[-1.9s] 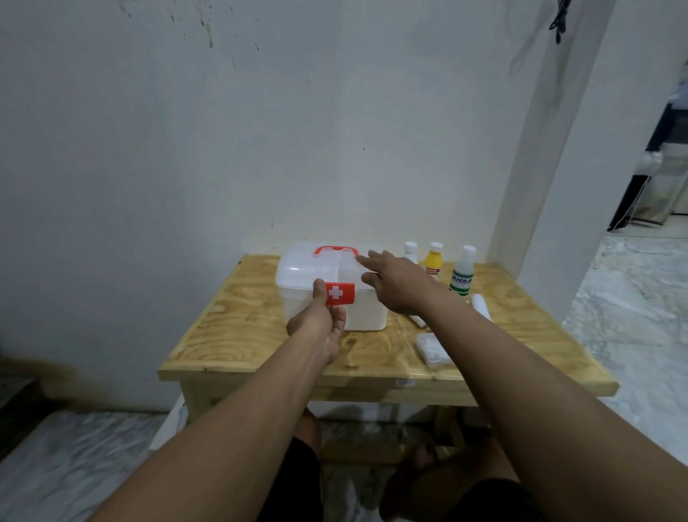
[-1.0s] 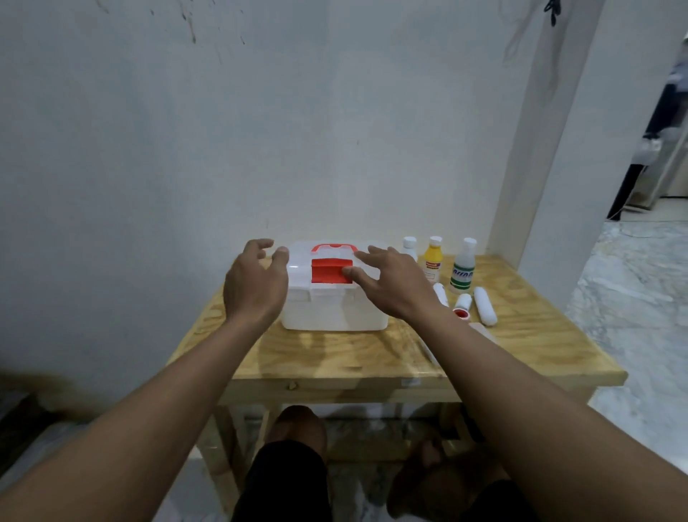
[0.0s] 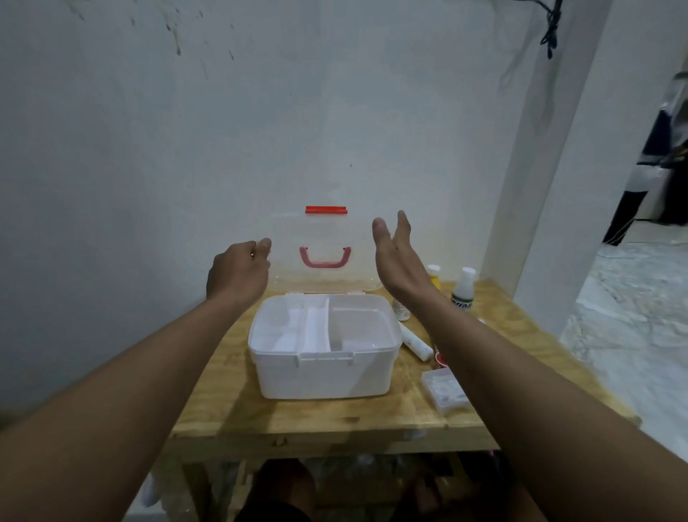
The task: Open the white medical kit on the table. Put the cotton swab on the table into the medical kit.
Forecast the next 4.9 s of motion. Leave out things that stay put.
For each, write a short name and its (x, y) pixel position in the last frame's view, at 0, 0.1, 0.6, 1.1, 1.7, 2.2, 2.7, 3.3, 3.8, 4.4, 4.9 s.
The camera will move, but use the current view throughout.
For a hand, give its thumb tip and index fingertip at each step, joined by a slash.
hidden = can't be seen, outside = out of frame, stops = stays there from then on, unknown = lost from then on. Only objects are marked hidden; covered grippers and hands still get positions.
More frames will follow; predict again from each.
clear pack of cotton swabs: (445, 389) (445, 389) (445, 389) (445, 389) (445, 389) (445, 389) (439, 383) (449, 349) (378, 306) (356, 339) hidden
left hand: (262, 238)/(269, 260) (265, 237)/(269, 261) (277, 296)/(271, 290) (275, 289)/(272, 293) (273, 284)/(263, 282) (358, 326)/(339, 297) (359, 332)/(341, 304) (350, 326)/(331, 298) (298, 287)/(284, 273) (294, 292)/(274, 284) (290, 293)/(276, 283)
right hand: (378, 220)/(398, 210) (372, 248)/(399, 225) (380, 306)/(384, 280) (377, 303)/(377, 299) (364, 289)/(372, 279) (436, 328)/(431, 328) (451, 390)/(444, 368) (450, 374)/(450, 334) (344, 302)/(375, 290) (324, 329)/(348, 315) (342, 343)/(351, 333)

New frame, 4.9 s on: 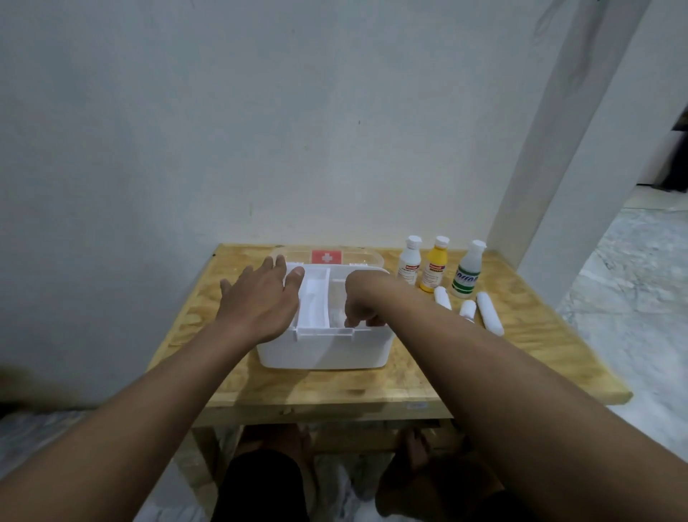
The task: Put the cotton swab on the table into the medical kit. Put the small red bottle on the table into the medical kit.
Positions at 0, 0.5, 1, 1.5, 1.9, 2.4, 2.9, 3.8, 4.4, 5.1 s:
small red and white spool: (450, 337) (450, 337) (450, 337) (450, 337) (450, 337) (450, 337) (458, 345) (454, 311) (292, 277) (268, 309)
small red and white spool: (466, 327) (466, 327) (466, 327) (466, 327) (466, 327) (466, 327) (469, 337) (482, 305) (349, 272) (293, 292)
left hand: (296, 267)/(280, 253) (287, 275)/(281, 254) (287, 277)/(282, 254) (336, 254)/(324, 243) (465, 305)/(450, 286) (478, 362)/(460, 339) (468, 358)/(451, 340) (464, 317)/(455, 303) (305, 278)/(291, 273) (269, 318)/(255, 310)
right hand: (348, 317)/(357, 306) (331, 325)/(343, 319) (330, 321)/(341, 319) (413, 259)/(397, 265) (490, 301)/(471, 288) (493, 337)/(472, 325) (474, 340)/(476, 335) (482, 318)/(483, 314) (345, 286)/(350, 281) (288, 302)/(292, 285)

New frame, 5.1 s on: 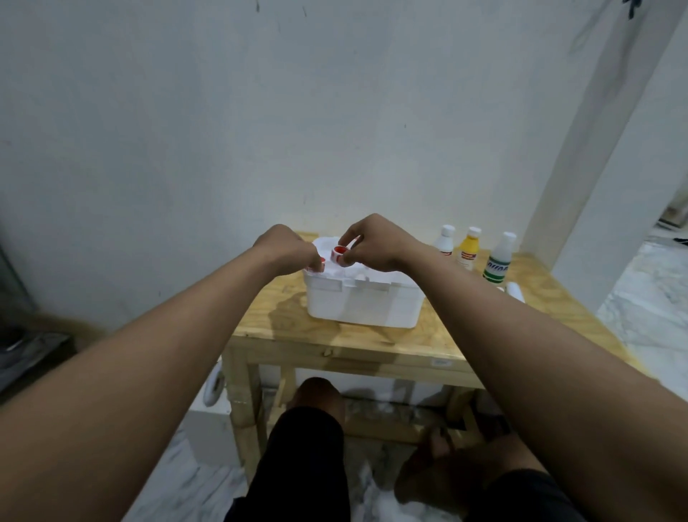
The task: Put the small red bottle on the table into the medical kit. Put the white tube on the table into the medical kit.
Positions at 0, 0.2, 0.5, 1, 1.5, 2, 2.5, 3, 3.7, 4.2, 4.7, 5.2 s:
small red and white spool: (340, 255) (334, 259) (336, 264) stops
short white tube-shaped roll: (495, 295) (495, 295) (495, 295) (495, 295) (495, 295) (495, 295) (495, 295) (495, 295) (512, 290) (471, 230) (347, 223) (325, 257)
white tube-shaped roll: (515, 292) (515, 292) (515, 292) (515, 292) (515, 292) (515, 292) (515, 292) (521, 302) (533, 296) (504, 248) (388, 236) (361, 266)
left hand: (321, 268)/(308, 264) (322, 269)/(305, 265) (317, 266)/(309, 261) (325, 295)/(320, 263) (315, 301)/(304, 253) (395, 233)/(396, 197) (498, 263)/(501, 245) (497, 280)/(495, 272) (516, 284)/(500, 284) (481, 228)/(455, 233) (348, 234)/(335, 233) (328, 242)/(317, 239)
right hand: (336, 258)/(339, 248) (334, 265)/(335, 252) (335, 269)/(337, 254) (327, 269)/(333, 255) (340, 258)/(341, 250) (443, 239)/(427, 231) (530, 278)/(510, 267) (526, 294)/(515, 278) (537, 299)/(526, 296) (514, 254)/(507, 251) (392, 235)/(393, 239) (354, 252)/(363, 254)

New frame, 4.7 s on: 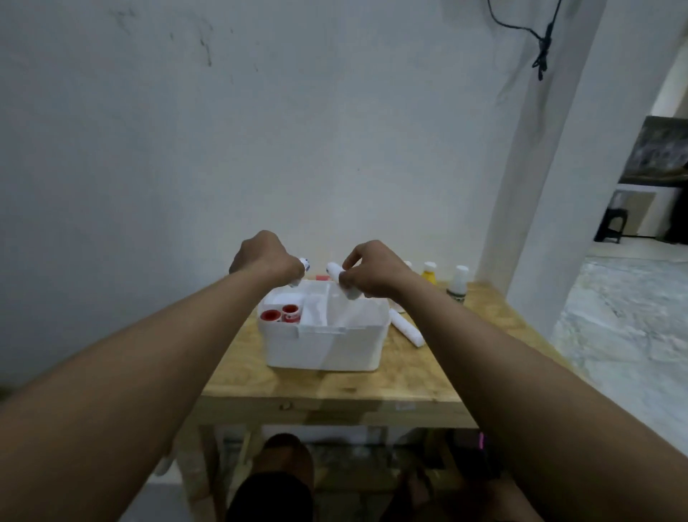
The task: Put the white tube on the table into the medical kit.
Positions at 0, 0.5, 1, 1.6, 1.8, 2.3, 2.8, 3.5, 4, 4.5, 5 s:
short white tube-shaped roll: (301, 267) (280, 302) (283, 299) (286, 296) (286, 296) (286, 296) (286, 296) (286, 296) hidden hidden hidden
white tube-shaped roll: (342, 279) (317, 309) stops
white tube-shaped roll: (406, 328) (406, 328) (406, 328) (406, 328) (410, 327) (417, 325) (425, 322) (395, 268) (354, 260) (349, 286) (348, 301)
white tube-shaped roll: (430, 321) (430, 321) (430, 321) (430, 321) (430, 321) (430, 321) (456, 331) (435, 288) (384, 274) (369, 301) (365, 311)
left hand: (301, 278)/(289, 277) (283, 286)/(271, 284) (290, 276)/(286, 280) (425, 282)/(414, 281) (444, 311)/(437, 306) (426, 325)/(417, 314) (417, 333)/(411, 324) (399, 263)/(373, 274) (349, 261)/(356, 271) (350, 294)/(349, 283) (350, 315)/(350, 309)
right hand: (345, 277)/(348, 281) (309, 296)/(319, 297) (348, 282)/(354, 287) (445, 304)/(441, 298) (459, 315)/(452, 302) (452, 324)/(424, 312) (458, 323)/(442, 326) (439, 288)/(422, 289) (387, 282)/(385, 246) (369, 296)/(366, 286) (369, 317)/(364, 310)

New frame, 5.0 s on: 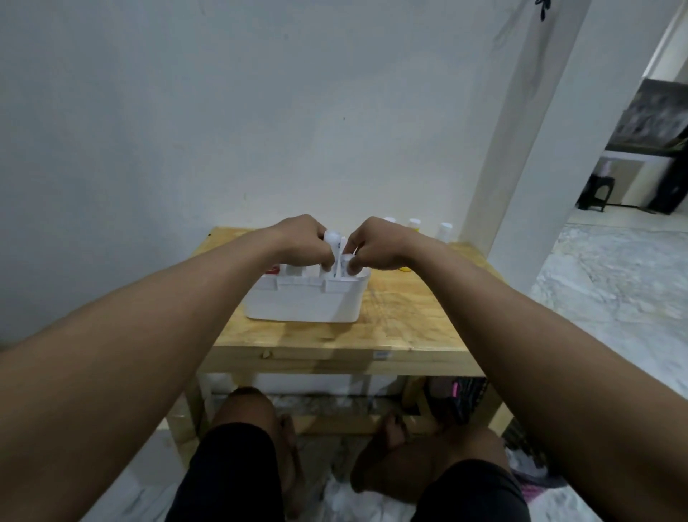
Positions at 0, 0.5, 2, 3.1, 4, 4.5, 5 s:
white tube-shaped roll: (330, 253) (329, 260) (327, 271) stops
left hand: (332, 267)/(332, 262) (322, 273)/(328, 265) (332, 260)/(332, 270) (327, 261)/(327, 268) (329, 260)/(329, 267) (333, 252)/(329, 262) (381, 217)/(382, 200)
right hand: (351, 270)/(346, 264) (356, 269)/(346, 264) (349, 265)/(345, 272) (351, 259)/(351, 271) (346, 261)/(347, 272) (348, 247)/(348, 257) (402, 216)/(396, 205)

